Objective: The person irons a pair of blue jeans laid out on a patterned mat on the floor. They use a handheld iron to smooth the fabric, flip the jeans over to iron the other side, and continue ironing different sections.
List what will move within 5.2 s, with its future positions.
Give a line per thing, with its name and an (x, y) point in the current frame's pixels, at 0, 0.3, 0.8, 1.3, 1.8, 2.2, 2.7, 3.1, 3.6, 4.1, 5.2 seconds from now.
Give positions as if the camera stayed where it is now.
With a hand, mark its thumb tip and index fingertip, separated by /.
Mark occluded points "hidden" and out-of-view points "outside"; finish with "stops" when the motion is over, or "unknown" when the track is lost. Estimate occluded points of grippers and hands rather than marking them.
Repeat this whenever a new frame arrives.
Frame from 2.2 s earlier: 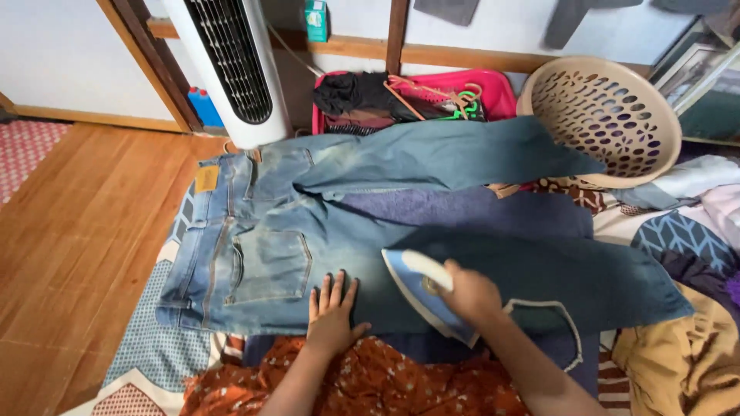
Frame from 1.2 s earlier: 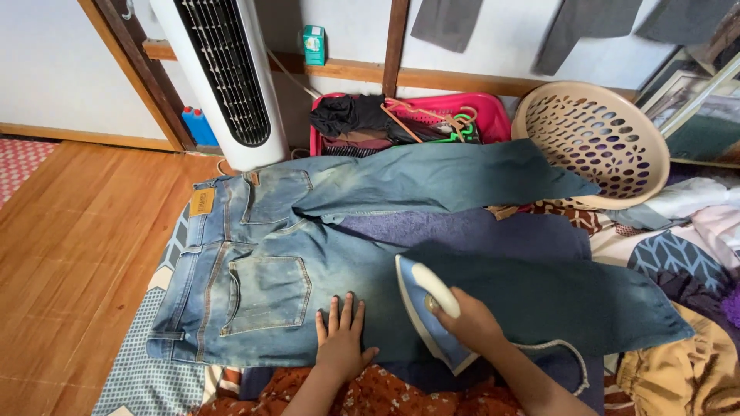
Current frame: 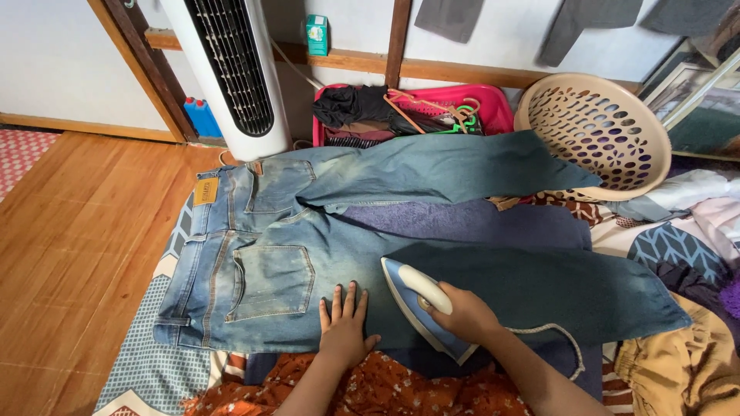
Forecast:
blue and white clothes iron: (427, 304) (427, 304) (427, 304) (426, 304) (426, 303) (426, 304) (426, 303) (426, 304) (428, 303) (453, 282) (467, 283)
right hand: (426, 308)/(432, 300) (424, 307)/(433, 302) (426, 308)/(432, 301) (427, 310)/(431, 299) (424, 307)/(430, 301) (426, 309)/(430, 300) (426, 309)/(431, 301) (426, 310)/(431, 300) (426, 309)/(431, 300) (452, 279)/(461, 279) (465, 279)/(475, 279)

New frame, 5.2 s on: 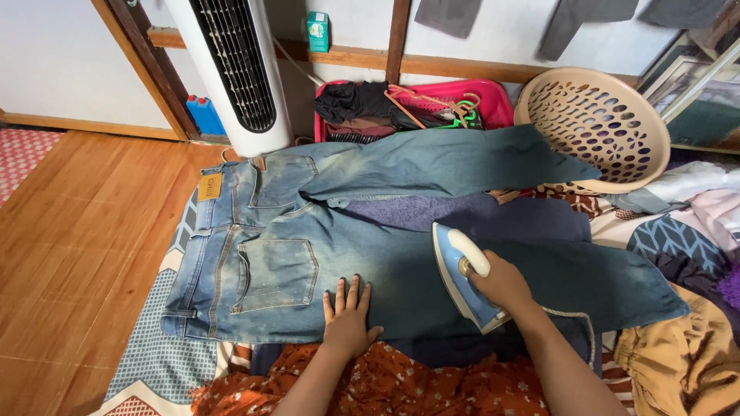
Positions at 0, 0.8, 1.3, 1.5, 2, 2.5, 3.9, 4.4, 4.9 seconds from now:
blue and white clothes iron: (468, 275) (469, 275) (470, 276) (470, 276) (470, 276) (451, 302) (496, 290) stops
left hand: (382, 328)/(367, 284) (384, 309)/(390, 299) (393, 313)/(387, 309) (391, 310)/(391, 311) (385, 309)/(390, 287) (381, 321)/(372, 282) (387, 335)/(371, 283) stops
right hand: (466, 270)/(476, 271) (465, 270)/(476, 273) (463, 269)/(477, 274) (463, 268)/(477, 274) (464, 270)/(476, 273) (453, 299)/(455, 295) (496, 286)/(502, 282) stops

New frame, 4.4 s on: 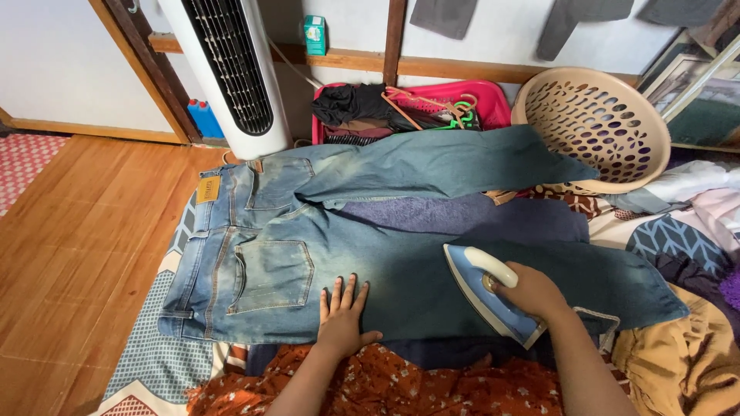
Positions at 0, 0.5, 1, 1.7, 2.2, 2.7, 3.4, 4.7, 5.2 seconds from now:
blue and white clothes iron: (491, 290) (492, 290) (506, 282) (530, 281) (520, 295) (528, 305) (556, 300) (541, 297) (541, 283)
right hand: (491, 286)/(497, 283) (491, 286)/(497, 284) (515, 281)/(518, 271) (536, 278)/(542, 268) (535, 290)/(529, 277) (542, 301)/(536, 290) (564, 290)/(571, 285) (551, 295)/(549, 280) (545, 278)/(554, 272)

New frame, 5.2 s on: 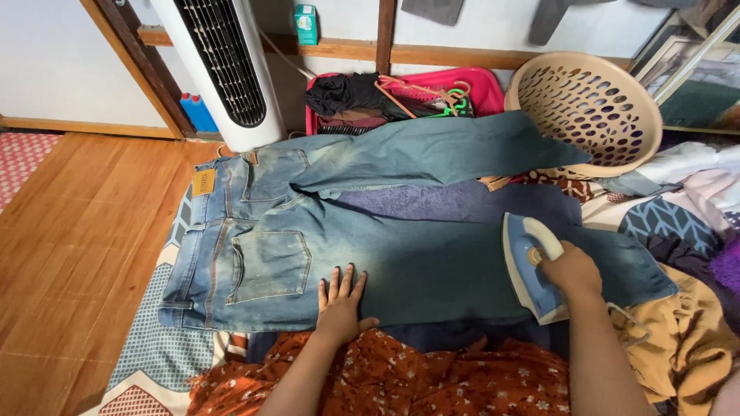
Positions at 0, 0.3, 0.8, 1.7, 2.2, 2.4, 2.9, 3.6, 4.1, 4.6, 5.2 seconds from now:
blue and white clothes iron: (534, 266) (510, 293) (518, 276) (484, 297) (488, 283) (483, 290) stops
right hand: (538, 260)/(548, 254) (526, 291)/(518, 280) (531, 280)/(523, 263) (494, 295)/(487, 289) (500, 282)/(494, 274) (495, 290)/(487, 284) (490, 288)/(484, 278) (486, 288)/(484, 278) stops

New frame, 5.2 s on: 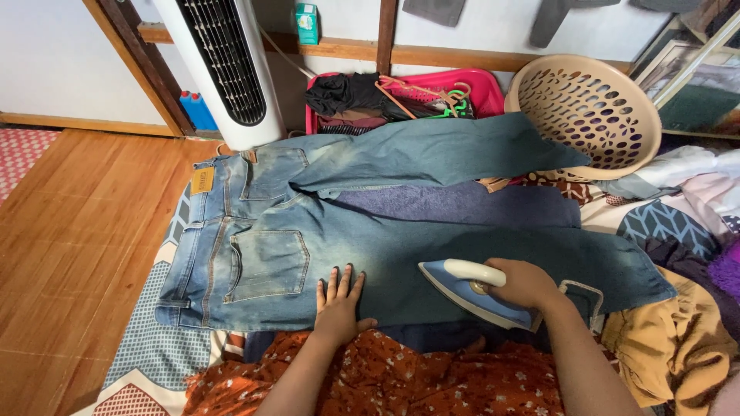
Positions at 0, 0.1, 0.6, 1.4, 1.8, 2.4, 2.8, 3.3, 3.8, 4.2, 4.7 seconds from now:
blue and white clothes iron: (479, 291) (479, 290) (470, 283) (479, 312) (492, 314) (474, 282) (439, 274) (398, 275) (494, 251) (438, 285) (525, 254)
left hand: (376, 322)/(362, 273) (376, 321)/(362, 273) (374, 331)/(360, 295) (405, 409)/(400, 365) (418, 413)/(412, 367) (413, 388)/(402, 343) (348, 280)/(342, 251) (357, 286)/(344, 251) (363, 298)/(343, 251) (369, 301)/(355, 257) (367, 300)/(355, 257)
right hand: (481, 289)/(482, 279) (483, 288)/(482, 279) (487, 280)/(485, 256) (477, 337)/(472, 287) (503, 292)/(496, 254) (486, 281)/(496, 261) (445, 272)/(456, 265) (400, 277)/(413, 269) (487, 239)/(502, 244) (441, 277)/(453, 276) (524, 238)/(539, 244)

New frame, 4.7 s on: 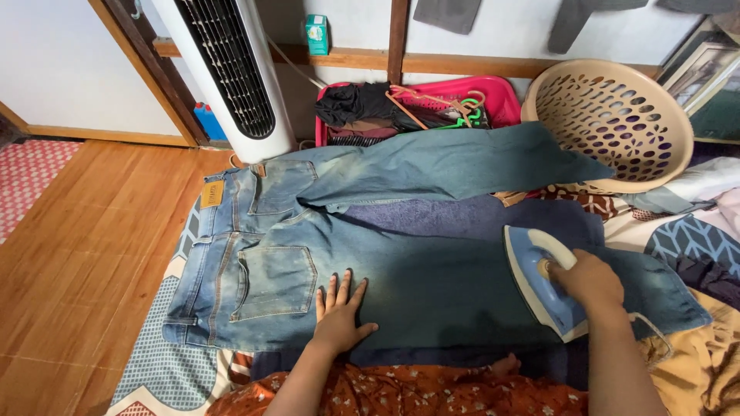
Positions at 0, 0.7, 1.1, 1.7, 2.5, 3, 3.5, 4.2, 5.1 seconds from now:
blue and white clothes iron: (546, 280) (537, 280) (537, 280) (493, 292) (469, 307) (559, 283) (455, 310) (509, 284) (545, 288)
right hand: (545, 264)/(561, 270) (533, 265)/(550, 272) (533, 264)/(551, 272) (505, 280)/(504, 277) (474, 301)/(483, 292) (558, 277)/(577, 268) (463, 306)/(467, 297) (517, 288)/(522, 273) (538, 282)/(555, 275)

